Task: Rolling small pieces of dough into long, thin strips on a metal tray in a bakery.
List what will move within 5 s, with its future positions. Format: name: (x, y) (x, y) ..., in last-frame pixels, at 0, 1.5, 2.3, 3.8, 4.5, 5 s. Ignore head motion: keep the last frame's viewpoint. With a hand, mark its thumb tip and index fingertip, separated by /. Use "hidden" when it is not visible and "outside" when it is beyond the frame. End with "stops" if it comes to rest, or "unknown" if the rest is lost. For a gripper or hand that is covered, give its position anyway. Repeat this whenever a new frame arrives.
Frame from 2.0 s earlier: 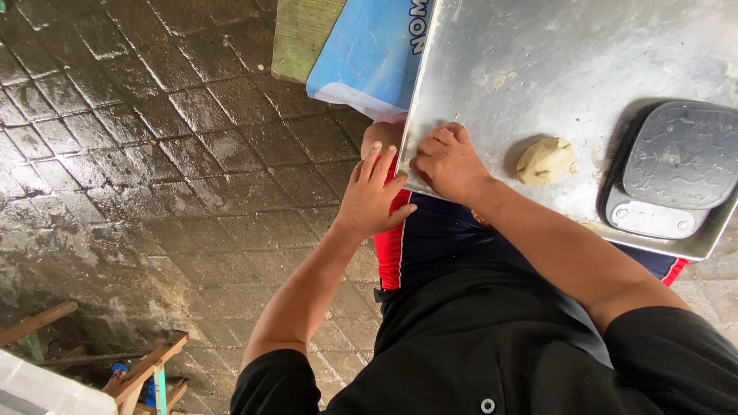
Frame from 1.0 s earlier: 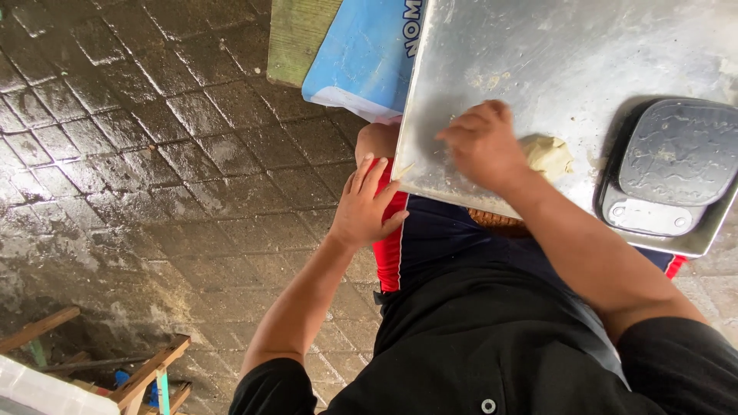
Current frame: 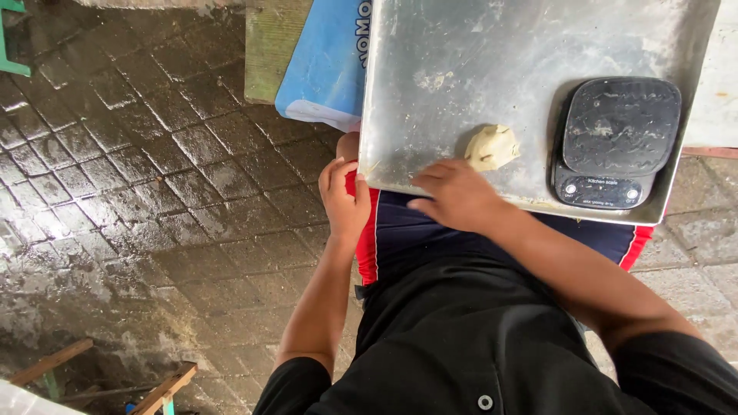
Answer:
thin dough strip: hidden hidden hidden hidden (494, 206) (489, 189)
left hand: (359, 175)/(356, 167) (346, 197)/(346, 190) (468, 173)/(470, 129) (482, 219)/(480, 216) (467, 141)/(560, 129) (531, 140)/(538, 109)
right hand: (409, 199)/(412, 183) (425, 182)/(439, 178) (501, 148)/(500, 135) (484, 225)/(488, 226) (514, 208)/(539, 169) (597, 126)/(624, 73)

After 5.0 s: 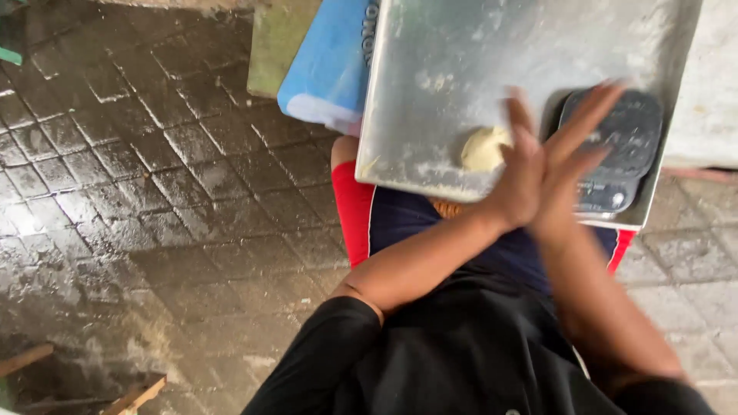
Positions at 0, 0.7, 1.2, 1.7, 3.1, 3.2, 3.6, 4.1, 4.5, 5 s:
thin dough strip: (493, 179) (488, 156) (455, 153) hidden (385, 158) (383, 159) (385, 157) (392, 151) stops
left hand: (533, 136)/(542, 105) (451, 108)/(545, 89) (407, 119)/(483, 76) (352, 148)/(348, 138) (375, 169)/(370, 162) (372, 170)/(369, 163) (379, 166)/(372, 161) (379, 165)/(373, 160) (380, 164)/(374, 161) (413, 180)/(420, 168)
right hand: (597, 122)/(623, 73) (636, 125)/(639, 60) (459, 167)/(463, 154) (404, 150)/(405, 151) (396, 148)/(399, 148) (393, 150)/(397, 150) (390, 146)/(396, 150) (408, 139)/(406, 138) (404, 146)/(405, 143) (500, 133)/(500, 126)

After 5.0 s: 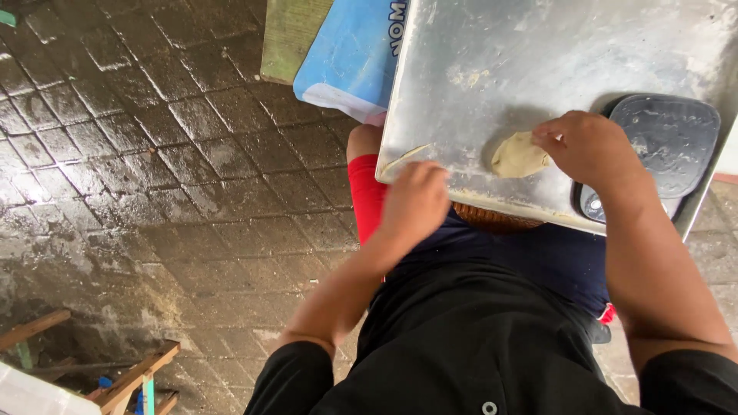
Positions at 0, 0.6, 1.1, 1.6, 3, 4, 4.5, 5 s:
thin dough strip: hidden hidden (564, 132) hidden hidden hidden (471, 157) (453, 151)
left hand: (437, 185)/(445, 172) (522, 172)/(522, 162) (511, 182)/(513, 170) (485, 213)/(488, 204) (530, 139)/(583, 112) (461, 161)/(508, 110) (407, 127)/(493, 85) (413, 115)/(411, 103)
right hand: (534, 138)/(534, 128) (535, 139)/(532, 134) (579, 142)/(576, 135) (658, 155)/(644, 158) (576, 135)/(680, 125) (519, 126)/(565, 74) (488, 157)/(495, 141) (463, 129)/(463, 128)

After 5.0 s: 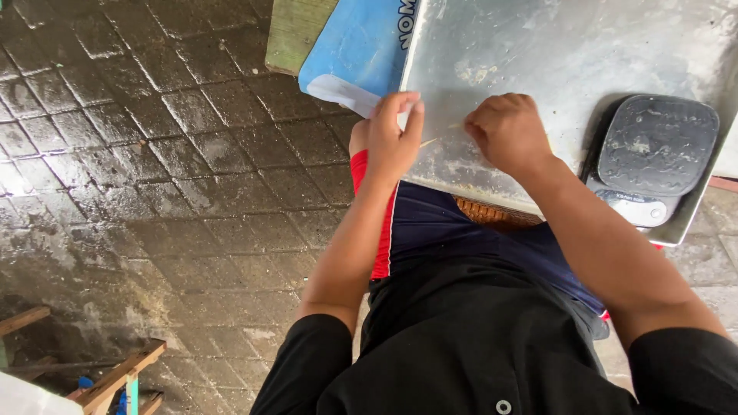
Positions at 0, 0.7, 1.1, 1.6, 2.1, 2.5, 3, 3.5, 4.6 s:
lump of pale dough: (536, 151) (536, 151) (536, 151) (536, 151) (532, 150) (529, 149) (530, 154) (530, 156) (564, 197)
thin dough strip: (459, 146) (439, 140) (440, 137) (443, 135) stops
left hand: (421, 107)/(419, 95) (430, 147)/(427, 141) (430, 145)/(426, 141) (431, 144)/(430, 140) (428, 146)/(427, 141) (509, 180)/(515, 152) (519, 177)/(508, 142) (522, 174)/(517, 140) (532, 198)/(541, 180)
right hand: (469, 123)/(470, 122) (449, 129)/(458, 136) (451, 126)/(458, 134) (456, 127)/(464, 128) (479, 120)/(484, 118) (550, 141)/(548, 126) (530, 142)/(529, 134) (537, 140)/(533, 134) (636, 164)/(644, 156)

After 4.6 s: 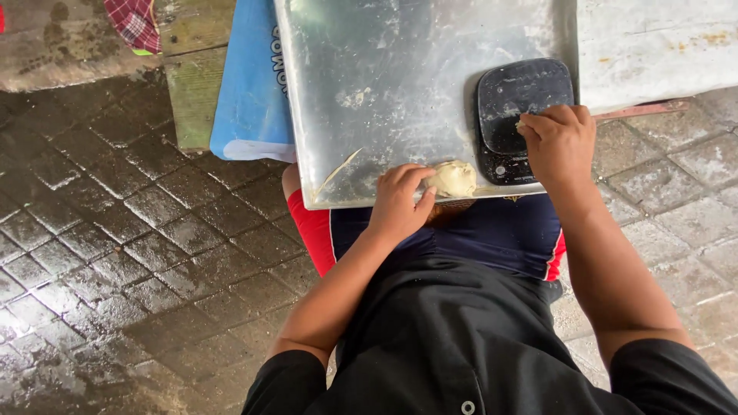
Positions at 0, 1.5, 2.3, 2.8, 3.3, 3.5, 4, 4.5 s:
lump of pale dough: (452, 179) (466, 177) (437, 181) (413, 184) stops
thin dough strip: (521, 123) (490, 187) hidden hidden hidden (423, 163) (393, 181) (373, 156)
left hand: (433, 188)/(436, 169) (465, 183)/(456, 177) (399, 164)/(437, 110) (476, 141)/(467, 102) (417, 169)/(433, 112) (373, 155)/(442, 109) (328, 160)/(396, 117) (341, 155)/(343, 148)
right hand: (519, 127)/(521, 119) (497, 186)/(495, 179) (453, 175)/(459, 106) (512, 100)/(523, 50) (472, 126)/(499, 68) (455, 135)/(484, 65) (408, 183)/(405, 172) (383, 147)/(383, 146)

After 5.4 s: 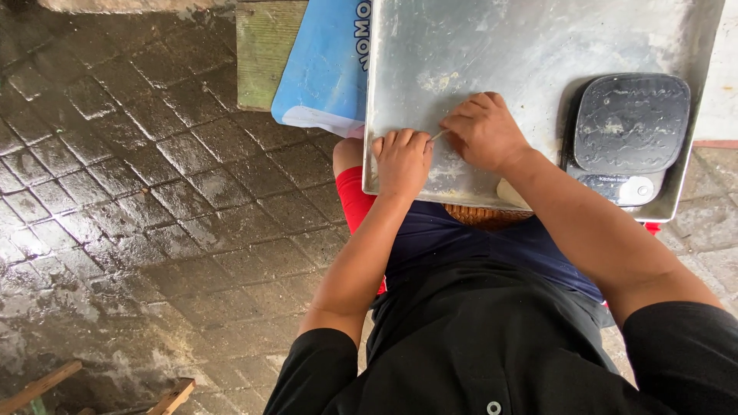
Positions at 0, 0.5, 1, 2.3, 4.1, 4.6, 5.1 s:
lump of pale dough: (511, 191) (511, 191) (543, 192) (549, 200) (526, 201) hidden hidden
left hand: (430, 144)/(425, 141) (430, 145)/(426, 142) (481, 173)/(481, 161) (521, 187)/(521, 177) (554, 154)/(564, 106) (467, 153)/(551, 108) (417, 128)/(483, 80)
right hand: (447, 132)/(451, 129) (455, 121)/(455, 123) (535, 191)/(530, 178) (552, 188)/(552, 180) (603, 116)/(673, 93) (602, 142)/(647, 78) (480, 154)/(487, 149)

